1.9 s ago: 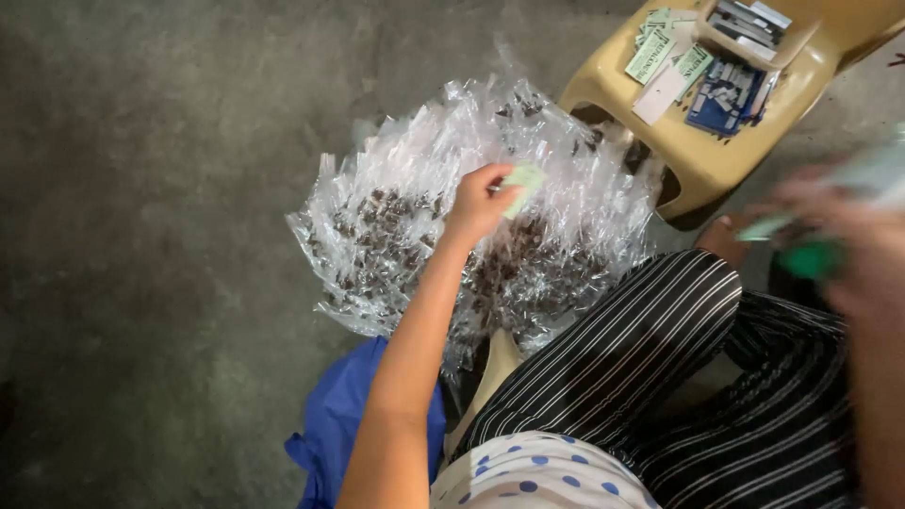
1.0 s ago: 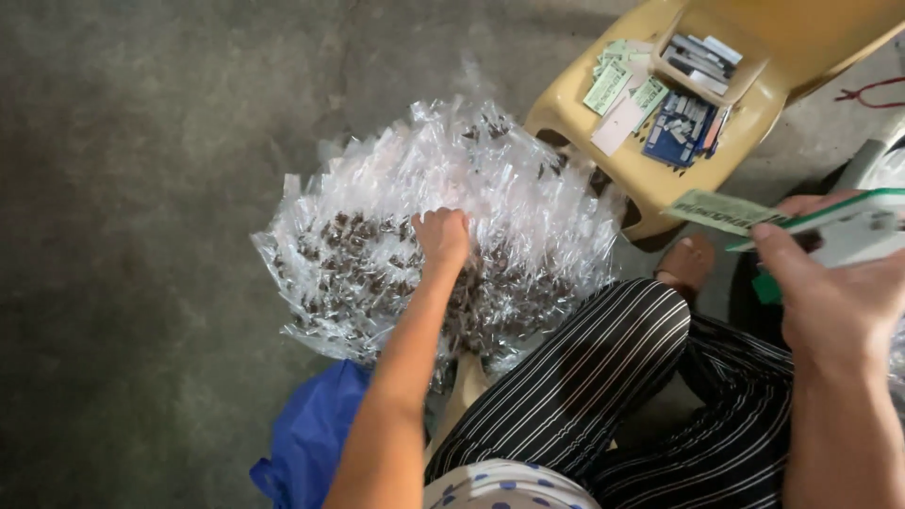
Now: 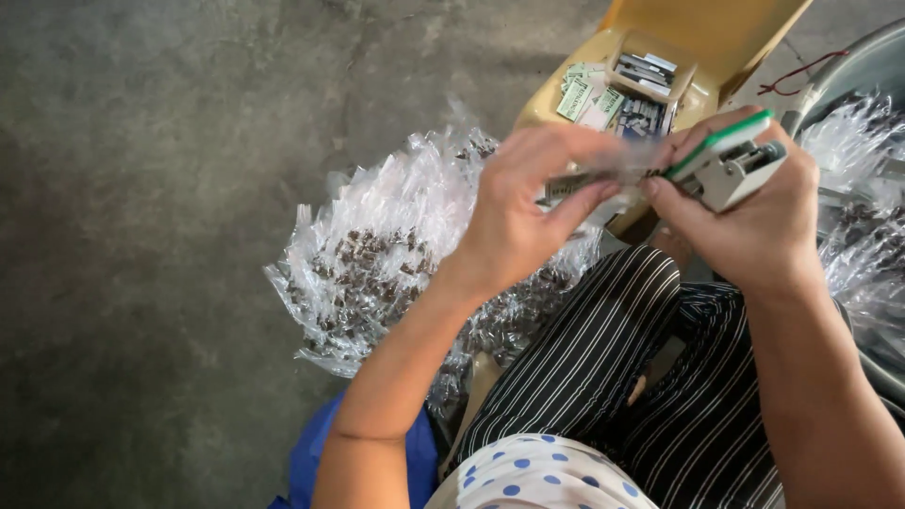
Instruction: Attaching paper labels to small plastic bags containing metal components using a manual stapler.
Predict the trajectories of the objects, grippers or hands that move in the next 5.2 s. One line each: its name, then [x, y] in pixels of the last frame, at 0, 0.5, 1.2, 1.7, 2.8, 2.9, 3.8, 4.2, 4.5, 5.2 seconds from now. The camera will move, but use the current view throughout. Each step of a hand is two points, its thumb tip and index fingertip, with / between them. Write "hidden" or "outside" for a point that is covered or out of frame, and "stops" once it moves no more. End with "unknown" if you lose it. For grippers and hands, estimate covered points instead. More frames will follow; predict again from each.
green and white stapler: [728, 160] [777, 130] [682, 147] [756, 149] [734, 142] [739, 146] [702, 110] [676, 115] [718, 135] [802, 154]
green printed paper label: [597, 180] [590, 169] [596, 160] [659, 158] [612, 172] [607, 173] [593, 174] [589, 168] [611, 150] [738, 141]
small clear plastic bags of parts: [622, 170] [590, 207] [587, 181] [629, 163] hidden hidden hidden hidden hidden hidden
small clear plastic bags of parts: hidden hidden hidden [458, 227] [606, 206] [607, 200] [587, 203] [585, 201] [591, 180] [681, 157]
left hand: [619, 186]/[629, 150] [593, 182]/[584, 147] [600, 172]/[595, 153] [470, 239]/[469, 248] [615, 185]/[623, 173] [609, 207]/[614, 166] [583, 185]/[581, 180] [576, 181]/[574, 169] [590, 159]/[591, 137] [510, 207]/[507, 212]
right hand: [652, 182]/[679, 146] [735, 104]/[756, 90] [629, 164]/[650, 148] [694, 157]/[725, 141] [646, 160]/[671, 142] [651, 157]/[681, 146] [663, 88]/[651, 104] [651, 82]/[658, 93] [655, 164]/[670, 141] [754, 152]/[790, 129]

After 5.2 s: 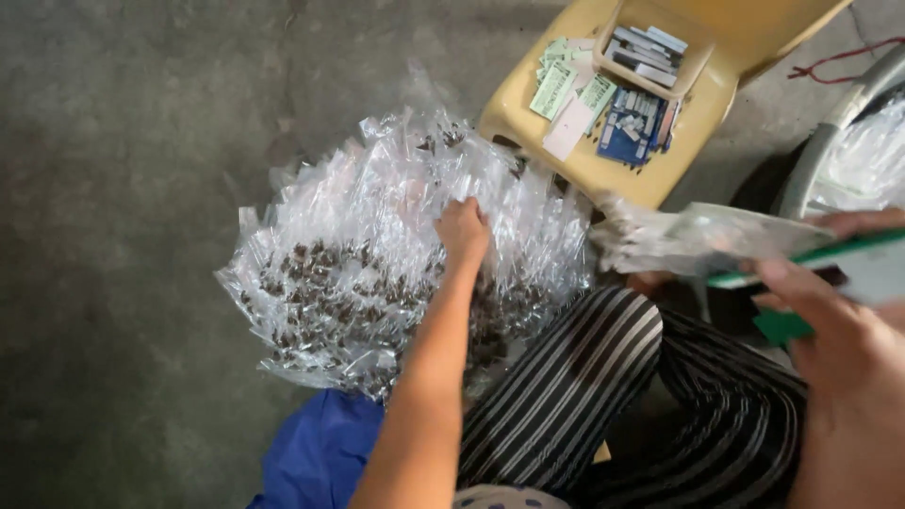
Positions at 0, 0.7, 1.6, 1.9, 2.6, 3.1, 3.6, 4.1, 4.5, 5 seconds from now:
green and white stapler: [834, 273] [615, 242] [639, 363] [658, 323] [652, 266] [613, 229] [706, 266] [632, 285] [648, 267] [642, 282]
green printed paper label: [749, 233] [561, 238] [509, 343] [490, 324] [537, 310] [539, 316] [523, 297] [550, 258] [571, 290] [570, 270]
small clear plastic bags of parts: [470, 198] [519, 249] [490, 407] [494, 384] [516, 366] [535, 367] [513, 338] [542, 289] [516, 327] [555, 311]
left hand: [482, 214]/[479, 221] [482, 325]/[469, 296] [495, 371]/[497, 381] [504, 347]/[485, 329] [505, 322]/[499, 318] [543, 325]/[527, 319] [504, 308]/[486, 299] [579, 341]/[504, 216] [517, 281]/[519, 236] [549, 300]/[544, 290]
right hand: [768, 261]/[822, 226] [568, 255]/[591, 237] [536, 365]/[574, 335] [560, 305]/[590, 287] [627, 242]/[630, 272] [571, 197]/[584, 249] [696, 221]/[687, 240] [576, 281]/[607, 265] [602, 283]/[626, 265] [576, 294]/[608, 283]

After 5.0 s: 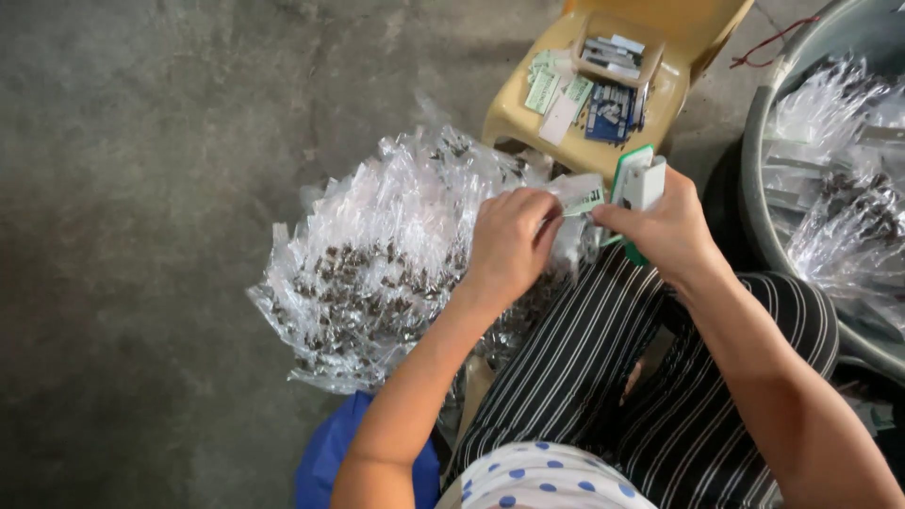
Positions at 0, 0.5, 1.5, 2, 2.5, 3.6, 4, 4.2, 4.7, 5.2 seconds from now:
green and white stapler: [636, 191] [661, 184] hidden hidden [871, 196] [761, 139] [627, 160] [630, 138] [685, 164] [690, 126]
green printed paper label: [542, 91] [542, 91] [542, 91] [542, 91] [548, 84] [684, 150] [560, 179] [537, 147] [569, 181] [573, 190]
small clear plastic bags of parts: hidden hidden hidden hidden hidden [464, 197] [508, 170] [546, 191] [558, 222] [566, 226]
left hand: [563, 227]/[557, 218] [587, 223]/[585, 154] [551, 207]/[550, 192] [520, 121]/[508, 116] [533, 102]/[538, 99] [470, 195]/[470, 206] [517, 174]/[508, 181] [559, 236]/[538, 220] [591, 261]/[585, 186] [571, 202]/[571, 191]
right hand: [584, 212]/[610, 199] [606, 213]/[624, 201] unknown

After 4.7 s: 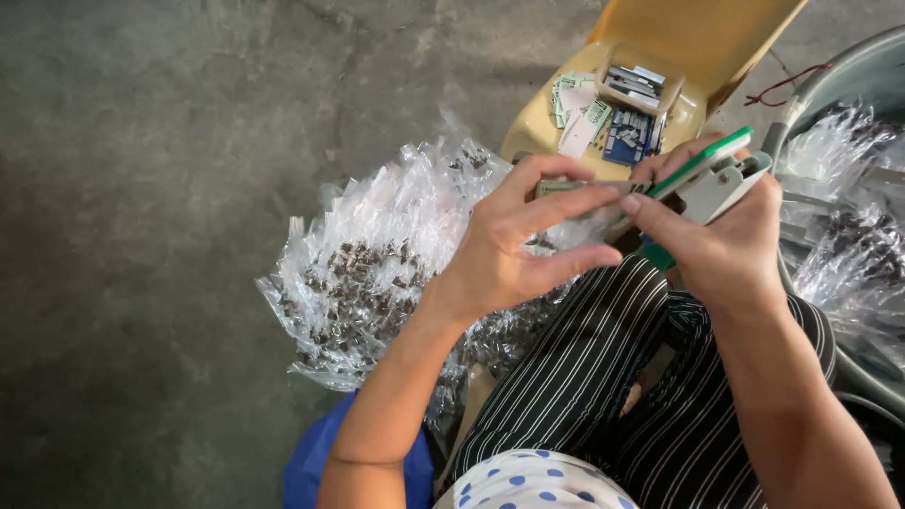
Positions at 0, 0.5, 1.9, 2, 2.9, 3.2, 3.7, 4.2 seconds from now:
green and white stapler: [707, 181] [711, 150] [696, 173] [662, 185] [704, 171] [678, 172] [647, 127] [700, 162]
green printed paper label: [594, 191] [592, 204] [613, 192] [595, 198] [592, 195] [580, 181] [589, 206] [615, 174]
small clear plastic bags of parts: [583, 226] [585, 236] [597, 202] [593, 215] hidden hidden hidden hidden
small clear plastic bags of parts: hidden hidden [485, 197] [506, 183] [572, 236] [563, 232] [584, 236] [584, 195]
left hand: [614, 263]/[614, 191] [591, 214]/[592, 203] [489, 205]/[473, 197] [502, 194]/[487, 178] [567, 213]/[594, 207] [557, 202]/[549, 179] [593, 210]/[579, 200] [584, 182]/[587, 162]
right hand: [627, 198]/[659, 182] [692, 120]/[690, 119] [647, 186]/[674, 167] [624, 194]/[652, 181] [618, 194]/[650, 172] [609, 175]/[648, 155] [621, 103]/[625, 146] [641, 180]/[667, 157]

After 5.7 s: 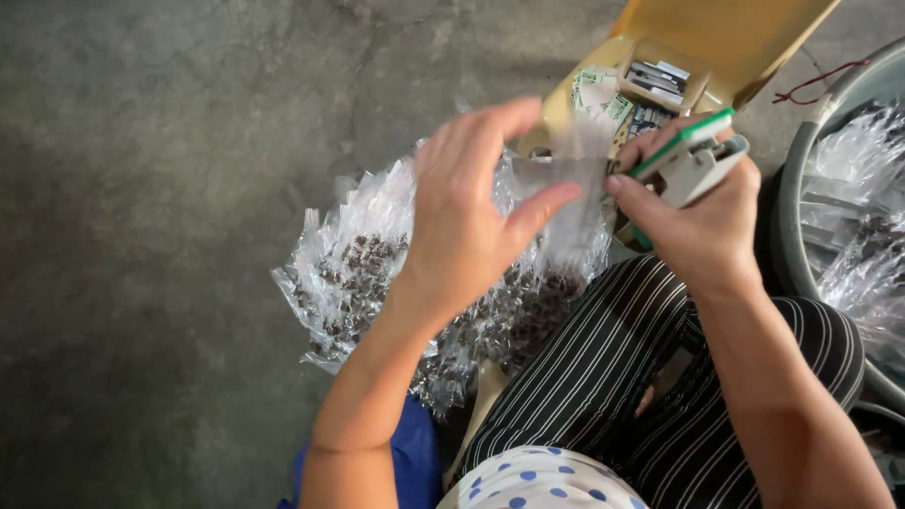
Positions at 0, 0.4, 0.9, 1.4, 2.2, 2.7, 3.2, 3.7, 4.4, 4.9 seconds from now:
green and white stapler: [693, 160] [709, 183] [681, 116] [664, 130] [671, 138] [688, 177] [680, 179] [696, 189] outside outside
green printed paper label: [559, 170] [577, 191] [592, 196] [585, 195] [588, 192] [602, 178] [614, 193] [616, 215] outside outside
small clear plastic bags of parts: [577, 191] [585, 232] [590, 244] [585, 237] [590, 237] [595, 219] [598, 212] [613, 257] [883, 137] outside
left hand: [581, 193]/[540, 114] [604, 276]/[610, 206] [603, 212]/[602, 188] [585, 204]/[577, 192] [592, 206]/[586, 193] [602, 191]/[561, 166] [594, 207]/[582, 180] [622, 226]/[633, 195] [615, 195]/[610, 170] [578, 146]/[568, 138]
right hand: [613, 180]/[645, 155] [626, 199]/[671, 173] [639, 97]/[642, 133] [641, 113]/[635, 142] [655, 109]/[643, 127] [629, 192]/[660, 175] [650, 197]/[673, 173] [647, 217]/[677, 205] outside outside

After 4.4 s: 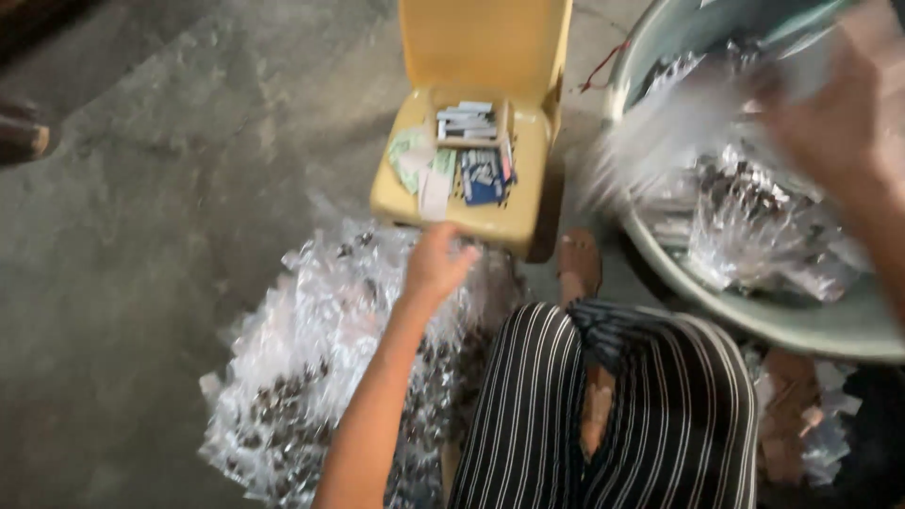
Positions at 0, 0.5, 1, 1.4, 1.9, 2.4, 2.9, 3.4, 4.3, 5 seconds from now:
green and white stapler: [820, 59] [752, 103] [730, 135] [493, 284] [533, 234] [620, 200] [494, 266] [476, 338] [459, 266] [603, 227]
white-backed paper label: [434, 195] [436, 194] [428, 196] [408, 289] [462, 272] [535, 225] [431, 307] [347, 435] [418, 369] [522, 254]
small clear plastic bags of parts: [665, 134] [758, 45] hidden hidden hidden hidden hidden hidden hidden hidden
small clear plastic bags of parts: hidden hidden hidden hidden hidden [425, 303] [377, 302] [364, 423] [443, 387] [506, 242]
left hand: [477, 253]/[464, 226] [433, 201]/[420, 198] [422, 205]/[409, 201] [406, 289]/[404, 282] [436, 275]/[443, 262] [434, 296]/[437, 308] [391, 292]/[372, 313] [357, 446]/[298, 416] [450, 356]/[423, 358] [386, 252]/[376, 250]
right hand: [701, 122]/[720, 106] [759, 111]/[778, 77] [683, 147]/[695, 139] [475, 304]/[463, 273] [492, 264]/[495, 244] [571, 214]/[602, 185] [471, 290]/[481, 268] [412, 365]/[424, 347] [423, 245]/[436, 258] [556, 243]/[584, 215]

